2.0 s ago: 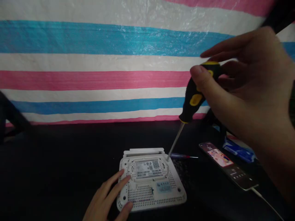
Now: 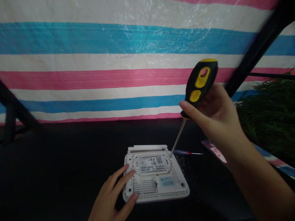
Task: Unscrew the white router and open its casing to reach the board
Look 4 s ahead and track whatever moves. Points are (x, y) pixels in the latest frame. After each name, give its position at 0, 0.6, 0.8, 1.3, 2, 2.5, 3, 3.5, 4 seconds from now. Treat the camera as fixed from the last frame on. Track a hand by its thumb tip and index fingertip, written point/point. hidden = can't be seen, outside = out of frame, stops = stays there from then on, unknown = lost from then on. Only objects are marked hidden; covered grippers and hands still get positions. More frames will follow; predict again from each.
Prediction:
black and yellow screwdriver: (190, 107) hidden hidden (211, 98) (185, 111) (164, 129) (163, 139) stops
small red and blue screwdriver: (188, 153) (188, 153) (188, 153) (188, 153) (188, 153) (188, 153) (188, 153) (198, 164) (206, 173)
left hand: (129, 190)/(134, 172) (129, 189)/(134, 172) (130, 189)/(134, 172) (137, 158)/(139, 138) (122, 147)/(127, 135) (115, 150)/(119, 141) (120, 159)/(122, 148) (127, 177)/(132, 158) (133, 197)/(134, 157)
right hand: (181, 102)/(193, 87) (207, 75)/(204, 65) (223, 70)/(219, 59) (225, 84)/(227, 86) (200, 99)/(198, 99) (175, 119)/(173, 122) (183, 126)/(183, 124) (182, 151)/(178, 149) (218, 185)/(208, 175)

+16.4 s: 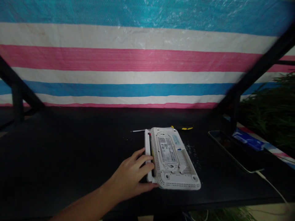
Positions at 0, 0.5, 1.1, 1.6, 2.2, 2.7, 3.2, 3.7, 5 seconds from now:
small red and blue screwdriver: hidden (203, 146) (197, 143) (191, 140) stops
white router body with circuit board: (171, 160) (167, 164) (170, 166) (172, 166) (173, 171) stops
white perforated router cover: (173, 158) (166, 163) (166, 168) (167, 165) (159, 134) (151, 129) (145, 143) (146, 149) (146, 152)
blue fiber connector with white cable: hidden hidden hidden hidden (173, 131) (162, 122) (155, 130) (155, 136) (157, 139)
left hand: (155, 185)/(153, 169) (134, 158)/(144, 154) (143, 202)/(141, 144) (142, 192)/(145, 142) (145, 125)/(149, 134) (135, 105)/(141, 116) (138, 129)/(132, 129) (134, 130)/(135, 134) (136, 132)/(135, 136)

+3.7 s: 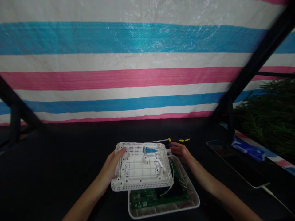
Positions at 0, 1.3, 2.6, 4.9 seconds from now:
white router body with circuit board: (164, 195) (164, 195) (164, 195) (156, 181)
white perforated router cover: (142, 166) (141, 170) (123, 149) (150, 139)
blue fiber connector with white cable: (151, 150) (152, 154) (163, 169) (155, 163)
left hand: (129, 146)/(131, 149) (130, 148)/(130, 152) (104, 142)/(107, 139) outside/(136, 159)
right hand: (179, 147)/(168, 142) (157, 155)/(155, 154) (166, 170)/(164, 165) unknown

